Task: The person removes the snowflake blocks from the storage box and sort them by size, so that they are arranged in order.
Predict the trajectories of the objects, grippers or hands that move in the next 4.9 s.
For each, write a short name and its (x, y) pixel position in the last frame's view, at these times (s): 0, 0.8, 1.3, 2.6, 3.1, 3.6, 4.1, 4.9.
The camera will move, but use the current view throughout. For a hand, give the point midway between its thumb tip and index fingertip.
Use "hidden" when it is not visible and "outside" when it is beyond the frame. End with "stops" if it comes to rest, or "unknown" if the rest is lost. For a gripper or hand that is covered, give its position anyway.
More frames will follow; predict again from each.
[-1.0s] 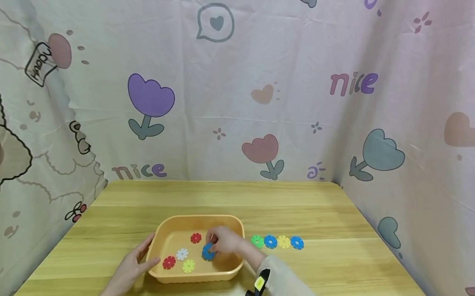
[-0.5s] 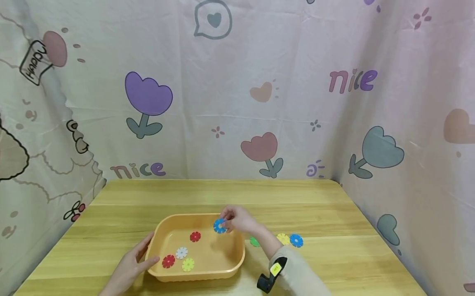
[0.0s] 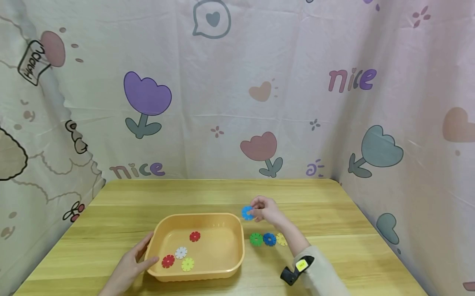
blue snowflake block: (248, 213) (292, 218) (307, 233) (309, 239) stops
right hand: (245, 212) (291, 218) (306, 233) (309, 237) (295, 227) (264, 216) (222, 225) (182, 250)

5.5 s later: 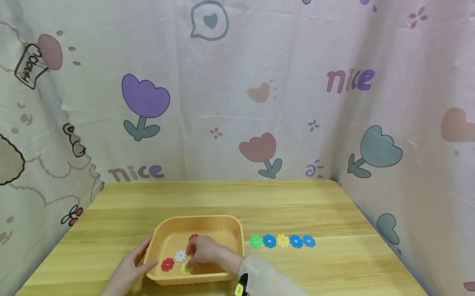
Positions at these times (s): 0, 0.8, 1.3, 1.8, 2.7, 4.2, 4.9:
small yellow-green snowflake block: (186, 268) (188, 263) (196, 257) (212, 239) (271, 222) (320, 240) (319, 241)
right hand: (181, 266) (182, 267) (191, 257) (207, 239) (268, 223) (319, 241) (315, 232)

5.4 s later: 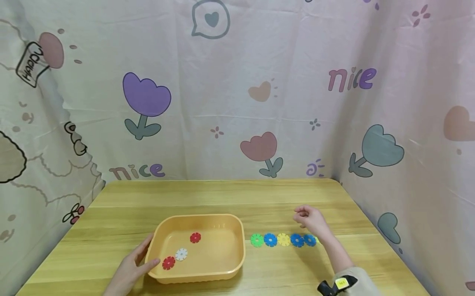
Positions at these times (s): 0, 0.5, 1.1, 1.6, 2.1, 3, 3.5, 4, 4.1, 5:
small red snowflake block: (195, 238) (195, 238) (195, 238) (195, 238) (195, 237) (196, 244) (199, 245) (209, 236) (211, 234) (273, 218)
right hand: (291, 217) (254, 213) (209, 222) (190, 231) (186, 238) (189, 251) (192, 249) (203, 236) (205, 234) (270, 219)

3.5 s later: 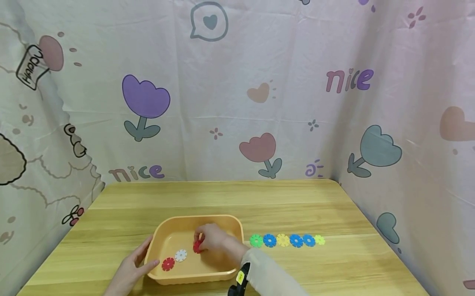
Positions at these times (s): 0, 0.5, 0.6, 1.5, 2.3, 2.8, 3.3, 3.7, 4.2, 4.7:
small red snowflake block: (198, 246) (208, 237) (210, 235) (272, 219) (317, 226) (329, 236) stops
right hand: (192, 250) (202, 237) (204, 234) (269, 220) (315, 228) (329, 237) (330, 239) (330, 235) (302, 220) (261, 213)

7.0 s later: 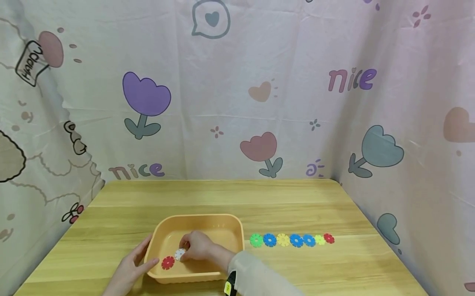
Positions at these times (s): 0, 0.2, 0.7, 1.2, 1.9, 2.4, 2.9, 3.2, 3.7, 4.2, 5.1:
white snowflake block: (180, 254) (180, 256) (189, 253) (202, 241) (235, 228) (266, 224) (295, 223) (308, 225) (327, 227) (338, 234) (338, 236)
right hand: (174, 259) (176, 260) (182, 255) (196, 242) (230, 228) (262, 223) (292, 223) (305, 225) (324, 227) (338, 235) (340, 239)

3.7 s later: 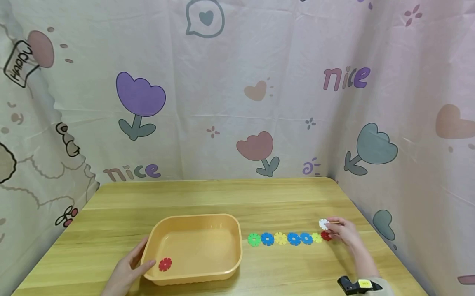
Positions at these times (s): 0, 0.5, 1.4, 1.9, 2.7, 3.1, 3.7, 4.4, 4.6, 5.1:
white snowflake block: (324, 224) (335, 231) stops
right hand: (321, 225) (335, 233) (337, 236) (337, 232) (286, 215) (249, 215) (201, 230) (165, 252) (162, 255) (160, 261)

